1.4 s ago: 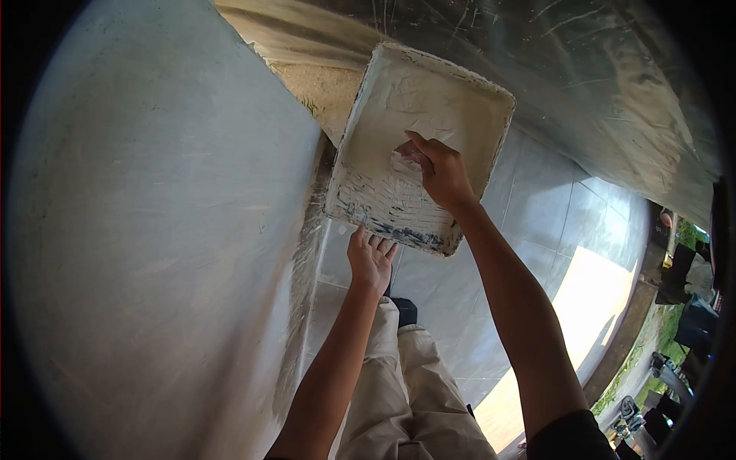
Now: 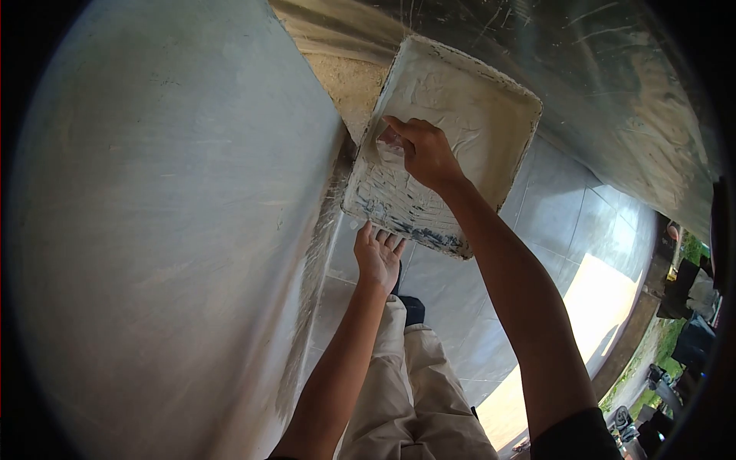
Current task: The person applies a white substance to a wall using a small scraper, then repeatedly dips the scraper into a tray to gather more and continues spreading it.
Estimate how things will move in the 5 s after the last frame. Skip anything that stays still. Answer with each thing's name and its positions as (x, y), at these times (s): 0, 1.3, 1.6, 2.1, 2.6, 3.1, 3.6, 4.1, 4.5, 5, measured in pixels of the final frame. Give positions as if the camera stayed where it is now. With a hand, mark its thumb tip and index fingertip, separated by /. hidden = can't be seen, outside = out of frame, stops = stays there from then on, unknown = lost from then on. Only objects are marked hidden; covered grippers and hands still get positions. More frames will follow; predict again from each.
small red plaster-covered scraper: (391, 143) (393, 190) (396, 192) (430, 197) (633, 202) hidden hidden hidden hidden hidden
left hand: (367, 220)/(377, 216) (358, 217)/(381, 202) (355, 217)/(379, 206) (353, 236)/(367, 234) (442, 259)/(391, 105) unknown
right hand: (409, 141)/(389, 120) (409, 193)/(394, 168) (412, 196)/(395, 168) (444, 192)/(441, 165) (655, 224)/(655, 178) unknown

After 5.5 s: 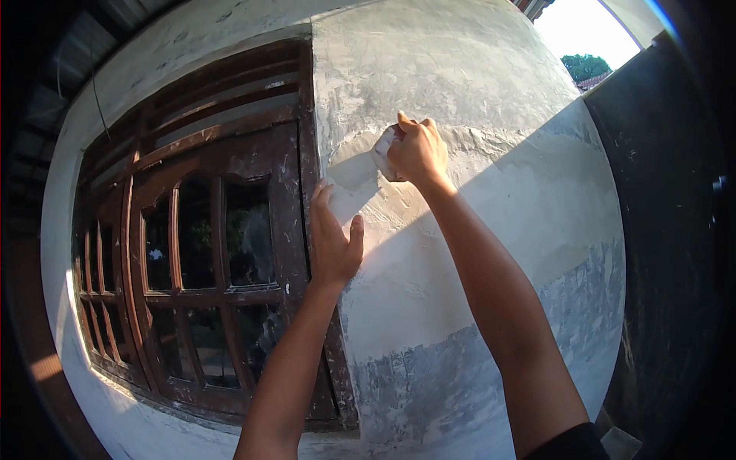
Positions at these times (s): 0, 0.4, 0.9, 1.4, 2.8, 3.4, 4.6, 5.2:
small red plaster-covered scraper: (391, 154) (418, 132) (374, 158) (391, 136) (399, 176) (392, 168) (414, 139) (394, 164)
right hand: (402, 142)/(403, 110) (415, 128)/(417, 107) (387, 141)/(382, 114) (403, 127)/(406, 100) (405, 196)/(384, 171) (405, 192)/(382, 164) (424, 130)/(426, 107) (412, 155)/(410, 129)

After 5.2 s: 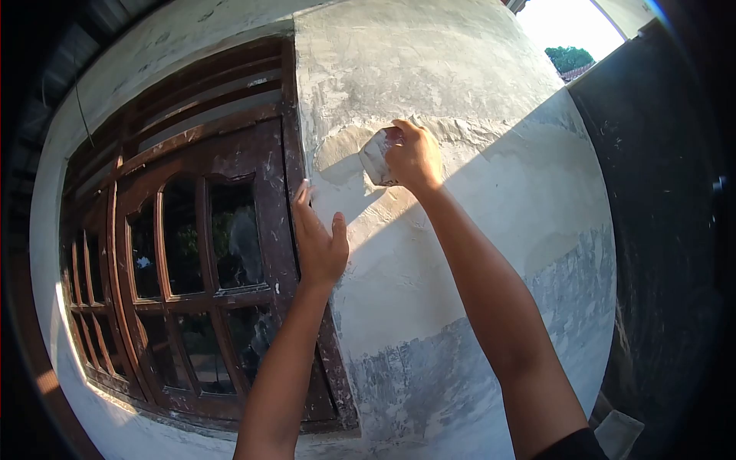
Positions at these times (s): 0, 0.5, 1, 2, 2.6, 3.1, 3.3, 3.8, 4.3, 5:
small red plaster-covered scraper: (381, 156) (415, 152) (483, 199) (666, 278) (657, 356) (625, 420) (614, 441) (604, 454) (606, 446) (604, 445)
left hand: (339, 215)/(312, 187) (338, 213)/(311, 185) (419, 218)/(406, 183) (635, 290)/(635, 271) (635, 359)/(638, 347) (608, 421)/(612, 411) (597, 442)/(600, 433) outside (585, 456)/outside (581, 459)/outside
right hand: (398, 147)/(395, 122) (427, 150)/(430, 126) (502, 192)/(505, 161) (674, 272)/(670, 257) (664, 353)/(665, 340) (631, 416)/(635, 409) (620, 437)/(625, 431) (611, 453)/(608, 451) (613, 445)/(612, 440) (610, 444)/(609, 437)

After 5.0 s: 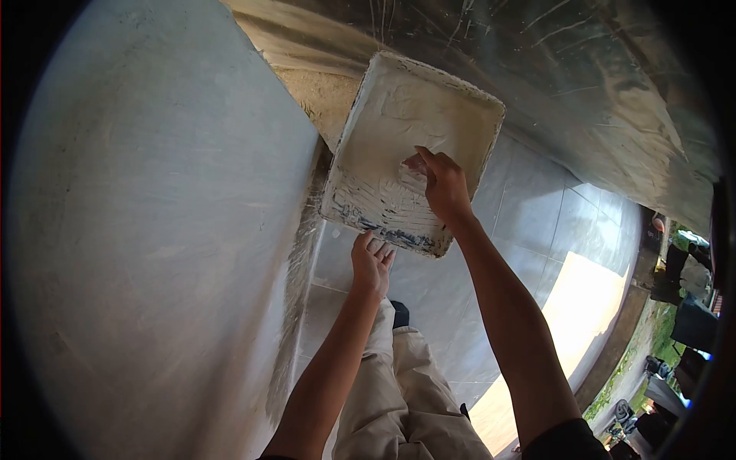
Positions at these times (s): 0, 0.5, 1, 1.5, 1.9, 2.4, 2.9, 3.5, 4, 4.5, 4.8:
small red plaster-covered scraper: (414, 171) (406, 197) (462, 206) (461, 222) (462, 221) (463, 196) (438, 180) (422, 204) (378, 152) (382, 169) (402, 187)
left hand: (369, 229)/(366, 231) (373, 232)/(371, 235) (379, 237)/(384, 238) (377, 241)/(385, 238) (380, 239)/(389, 237) (378, 237)/(383, 238) (386, 238)/(391, 242) (387, 238)/(394, 240) (370, 230)/(374, 232) (367, 234)/(371, 234) (371, 240)/(372, 239)
right hand: (431, 168)/(419, 147) (426, 194)/(413, 174) (470, 211)/(477, 195) (463, 227)/(478, 216) (470, 228)/(479, 219) (477, 203)/(475, 192) (452, 181)/(444, 171) (439, 198)/(426, 189) (396, 154)/(378, 137) (397, 167)/(377, 144) (416, 187)/(402, 162)

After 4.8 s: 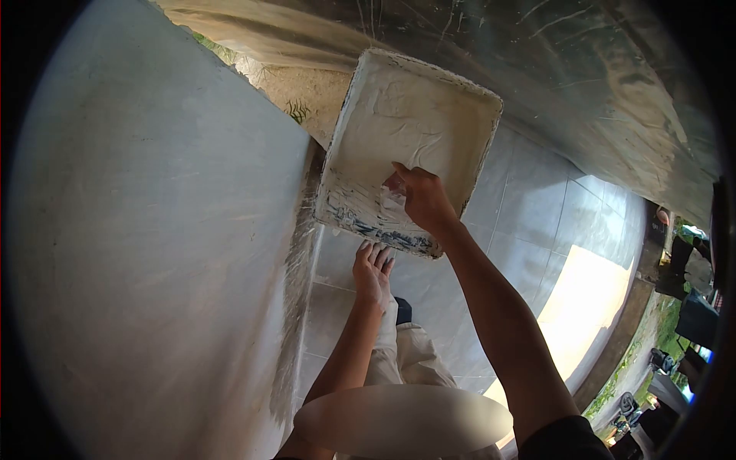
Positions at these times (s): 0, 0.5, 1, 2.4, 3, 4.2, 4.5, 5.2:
small red plaster-covered scraper: (396, 189) (413, 176) (398, 176) (416, 187) (396, 211) hidden hidden hidden
right hand: (411, 188)/(395, 163) (431, 173)/(420, 150) (416, 173)/(402, 152) (435, 180)/(420, 158) (413, 211)/(397, 189) unknown

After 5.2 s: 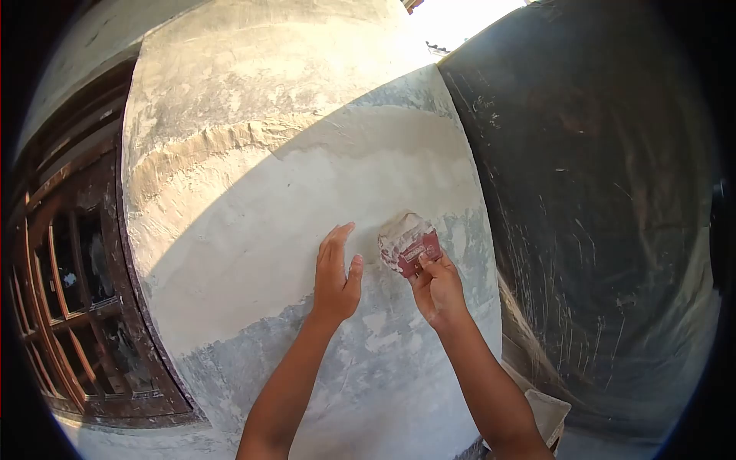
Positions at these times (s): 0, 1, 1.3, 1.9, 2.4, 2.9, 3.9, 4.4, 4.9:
small red plaster-covered scraper: (408, 244) (168, 195) (178, 215) (162, 158) (176, 163) (184, 162) (160, 182) (175, 169) (197, 158)
left hand: (357, 256)/(351, 227) (150, 231)/(130, 205) (149, 233)/(128, 206) (149, 236)/(129, 208) (148, 236)/(127, 210) stops
right hand: (421, 255)/(418, 237) (173, 225)/(162, 195) (190, 234)/(179, 205) (171, 145)/(166, 123) (181, 154)/(179, 128) (185, 144)/(180, 131) (168, 161)/(164, 144) (180, 151)/(177, 138) (198, 144)/(199, 126)

